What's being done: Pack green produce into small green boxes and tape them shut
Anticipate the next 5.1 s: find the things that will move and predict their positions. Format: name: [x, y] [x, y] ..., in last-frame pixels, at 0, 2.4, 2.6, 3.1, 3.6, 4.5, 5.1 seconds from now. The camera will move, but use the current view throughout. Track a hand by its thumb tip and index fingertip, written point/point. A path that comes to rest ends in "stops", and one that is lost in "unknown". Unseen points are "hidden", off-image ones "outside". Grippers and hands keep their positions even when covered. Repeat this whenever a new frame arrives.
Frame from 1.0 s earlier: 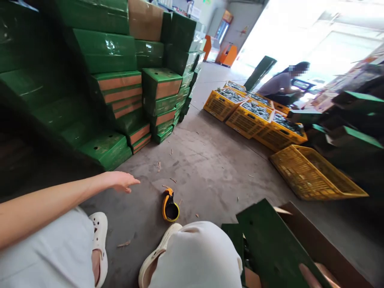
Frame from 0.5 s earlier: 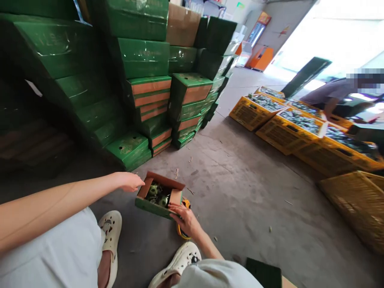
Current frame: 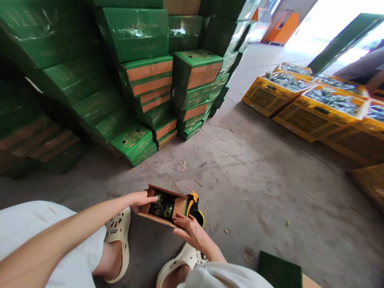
left hand: [154, 201]/[150, 196] [154, 206]/[150, 210] [147, 192]/[145, 199] [154, 209]/[153, 208] [153, 208]/[150, 209] [150, 196]/[148, 184] [157, 197]/[148, 186]
right hand: [174, 226]/[170, 222] [163, 198]/[161, 199] [162, 194]/[160, 195] [165, 194]/[164, 195] [162, 198]/[157, 192] [180, 208]/[184, 196] [179, 207]/[178, 195]

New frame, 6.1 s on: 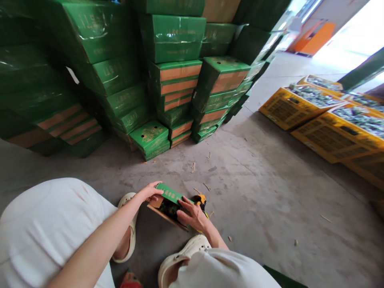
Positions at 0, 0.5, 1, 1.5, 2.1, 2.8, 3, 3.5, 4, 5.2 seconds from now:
small green cardboard box: [170, 205] [170, 200] [171, 204] [171, 205] [171, 204] [172, 203] [172, 203] [175, 204] [175, 202] [177, 201]
left hand: [166, 192]/[162, 183] [162, 193]/[163, 183] [165, 198]/[168, 186] [160, 215]/[170, 189] [163, 214]/[171, 190] [162, 214]/[171, 189] [163, 215]/[172, 188] [163, 214]/[174, 191] [159, 212]/[167, 193] [158, 207]/[167, 195]
right hand: [180, 215]/[179, 201] [175, 210]/[176, 197] [172, 211]/[174, 193] [171, 221]/[175, 194] [172, 219]/[174, 195] [171, 217]/[173, 196] [172, 218]/[173, 196] [170, 215]/[175, 197] [167, 213]/[171, 193] [168, 211]/[165, 196]

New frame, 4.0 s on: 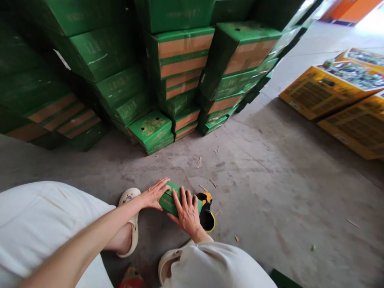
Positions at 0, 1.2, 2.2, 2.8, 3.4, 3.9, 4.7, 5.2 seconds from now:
left hand: [161, 210]/[170, 191] [160, 205]/[169, 193] [162, 207]/[170, 194] [160, 207]/[169, 195] [163, 197]/[165, 185] [162, 196]/[167, 188] [166, 208]/[171, 191] [166, 209]/[171, 191]
right hand: [169, 212]/[173, 191] [170, 210]/[167, 195] [196, 208]/[201, 196] [168, 215]/[170, 190] [175, 202]/[176, 190] [167, 213]/[172, 193] [176, 208]/[179, 195] [199, 207]/[201, 214]

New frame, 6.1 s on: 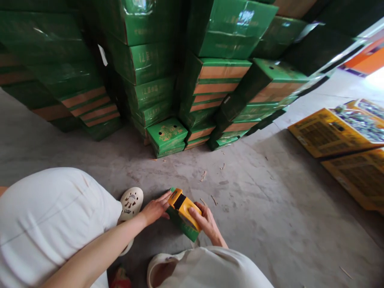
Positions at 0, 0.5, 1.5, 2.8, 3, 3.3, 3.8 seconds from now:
left hand: [166, 215]/[177, 199] [167, 213]/[176, 197] [170, 200]/[169, 199] [162, 188]/[162, 190] [165, 191]/[166, 193] [164, 190]/[165, 186] [169, 187]/[169, 180]

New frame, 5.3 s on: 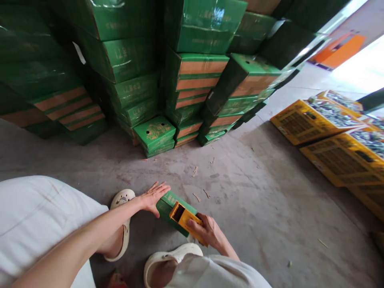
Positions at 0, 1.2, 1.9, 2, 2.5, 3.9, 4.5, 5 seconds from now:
yellow tape dispenser: [188, 222] [189, 224] [188, 223] [188, 223] [187, 220] hidden [219, 251] [205, 241]
left hand: [159, 219]/[171, 189] [157, 221]/[173, 199] [159, 218]/[173, 198] [159, 218]/[173, 198] [163, 217]/[175, 202] [174, 229]/[184, 207] [178, 231]/[189, 211] [178, 235]/[189, 212]

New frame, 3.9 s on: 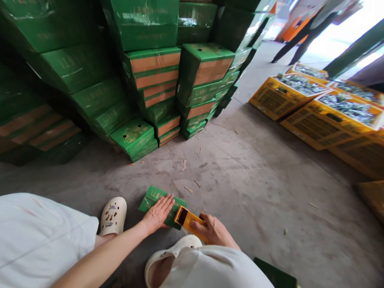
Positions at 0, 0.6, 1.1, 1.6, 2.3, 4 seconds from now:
small green cardboard box: [162, 208] [162, 208] [162, 209] [164, 209] [162, 194] [164, 197]
yellow tape dispenser: hidden [207, 233] [199, 228] [203, 228] [207, 220] hidden
left hand: [169, 223]/[174, 200] [173, 225]/[179, 203] [174, 228]/[180, 203] [163, 226]/[175, 200] [175, 205]/[177, 181] [183, 185]/[183, 188]

